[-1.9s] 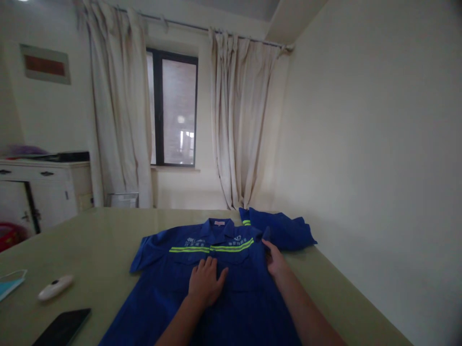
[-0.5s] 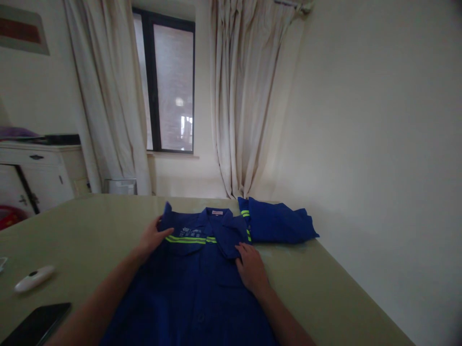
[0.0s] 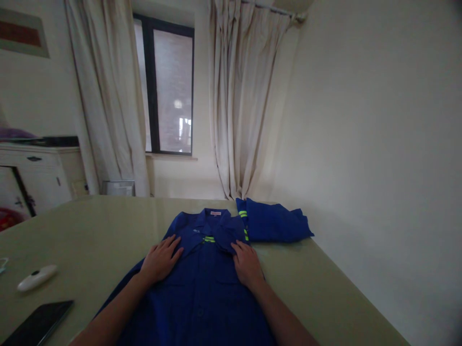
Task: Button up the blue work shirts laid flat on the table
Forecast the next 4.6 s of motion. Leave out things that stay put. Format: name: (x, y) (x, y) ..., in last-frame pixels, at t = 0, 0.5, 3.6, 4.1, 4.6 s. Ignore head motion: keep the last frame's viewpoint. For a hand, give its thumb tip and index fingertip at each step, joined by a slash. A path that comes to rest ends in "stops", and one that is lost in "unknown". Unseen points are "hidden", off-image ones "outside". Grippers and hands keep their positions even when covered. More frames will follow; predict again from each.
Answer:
blue work shirt with reflective stripes: (204, 279) (205, 274) (239, 298) (243, 249) (262, 233)
left hand: (180, 250)/(179, 239) (172, 238)/(160, 231) (180, 313)/(173, 290) (199, 225)/(199, 213) (222, 292)/(226, 281)
right hand: (235, 255)/(231, 244) (234, 229)/(234, 224) (268, 280)/(268, 253) (278, 202)/(275, 200) (257, 266)/(256, 251)

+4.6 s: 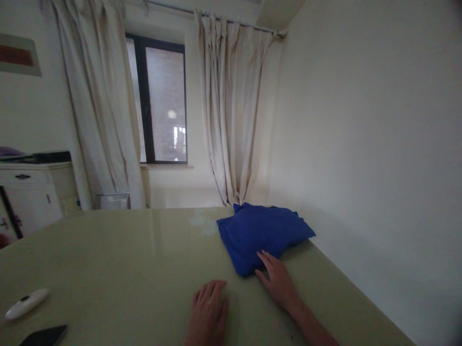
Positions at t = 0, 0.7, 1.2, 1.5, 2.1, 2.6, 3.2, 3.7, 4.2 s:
blue work shirt with reflective stripes: (258, 236) (258, 236) (258, 236) (258, 236) (259, 233) (207, 329) (212, 252) (203, 278) (206, 327)
left hand: (223, 300)/(226, 289) (232, 328)/(226, 337) (217, 313)/(213, 326) (215, 311)/(213, 323) (225, 304)/(215, 319) (183, 271)/(185, 270) (171, 226)/(178, 210) (136, 320)/(142, 299) outside/(150, 343)
right hand: (256, 271)/(255, 255) (262, 269)/(265, 279) (263, 268)/(264, 276) (269, 265)/(263, 252) (263, 247)/(259, 249) (221, 341)/(220, 305) (251, 219)/(246, 212) (276, 275)/(277, 255) (282, 325)/(262, 306)

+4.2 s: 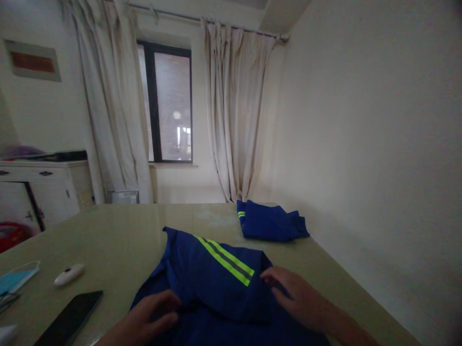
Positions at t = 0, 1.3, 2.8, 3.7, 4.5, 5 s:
blue work shirt with reflective stripes: (215, 293) (211, 278) (215, 279) (217, 284) (214, 294) (213, 295)
left hand: (165, 317)/(169, 308) (145, 235)/(131, 227) (211, 238)/(212, 239) (211, 238)/(213, 238) (213, 235)/(214, 242) (212, 257)/(214, 258)
right hand: (277, 293)/(261, 280) (239, 259)/(239, 252) (215, 241)/(213, 244) (215, 240)/(214, 244) (214, 259)/(213, 254) (215, 264)/(214, 266)

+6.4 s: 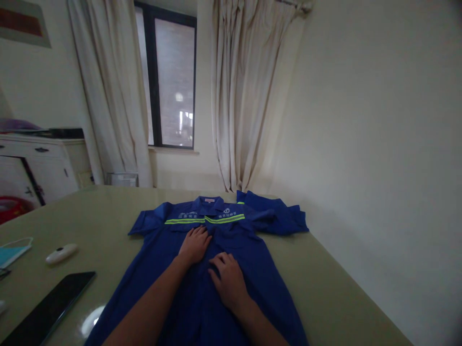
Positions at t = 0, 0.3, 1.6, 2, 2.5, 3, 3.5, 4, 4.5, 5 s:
left hand: (210, 237)/(212, 237) (206, 245)/(206, 241) (214, 255)/(216, 255) (210, 259)/(207, 271) (212, 272)/(204, 282) (210, 261)/(201, 270) (212, 255)/(208, 267) (212, 252)/(203, 263) (215, 258)/(206, 266) (216, 253)/(212, 259)
right hand: (211, 268)/(208, 262) (212, 259)/(210, 261) (219, 260)/(216, 264) (210, 280)/(214, 278) (206, 316)/(208, 305) (212, 275)/(211, 277) (213, 270)/(211, 272) (214, 271)/(210, 272) (215, 274)/(211, 276) (218, 266)/(217, 270)

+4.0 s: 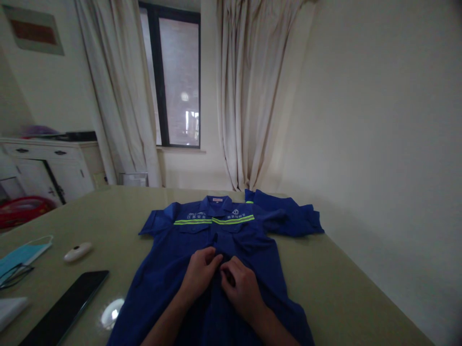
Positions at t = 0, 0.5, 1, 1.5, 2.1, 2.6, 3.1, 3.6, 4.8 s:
left hand: (222, 255)/(212, 266) (225, 261)/(215, 269) (226, 256)/(222, 262) (217, 255)/(219, 258) (220, 264)/(211, 275) (224, 258)/(215, 273) (224, 256)/(222, 257) (256, 318)/(257, 319) (218, 255)/(216, 248)
right hand: (224, 274)/(220, 276) (225, 277)/(221, 280) (227, 269)/(228, 273) (215, 310)/(219, 296) (214, 293)/(212, 295) (222, 283)/(219, 287) (231, 269)/(230, 277) (249, 260)/(245, 251) (277, 241)/(272, 234)

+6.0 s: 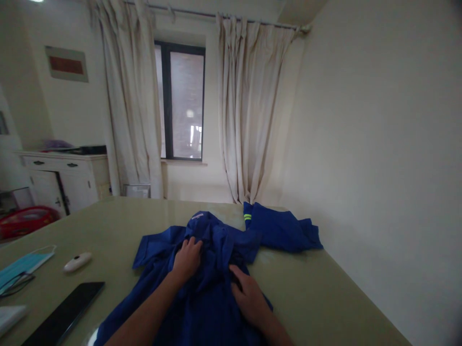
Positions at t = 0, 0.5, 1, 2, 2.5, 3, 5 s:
blue work shirt with reflective stripes: (204, 281) (219, 294) (167, 197) (132, 236) stops
blue work shirt with reflective stripes: (282, 229) (282, 229) (282, 229) (282, 229) (258, 248) (226, 274) (256, 300)
left hand: (203, 249)/(205, 247) (235, 283)/(236, 253) (164, 185)/(151, 176) (193, 263)/(191, 248) (199, 262)/(192, 249) (177, 251)/(178, 242) (240, 302)/(234, 271)
right hand: (233, 284)/(227, 265) (236, 273)/(228, 263) (253, 258)/(250, 253) (255, 260)/(253, 254) unknown

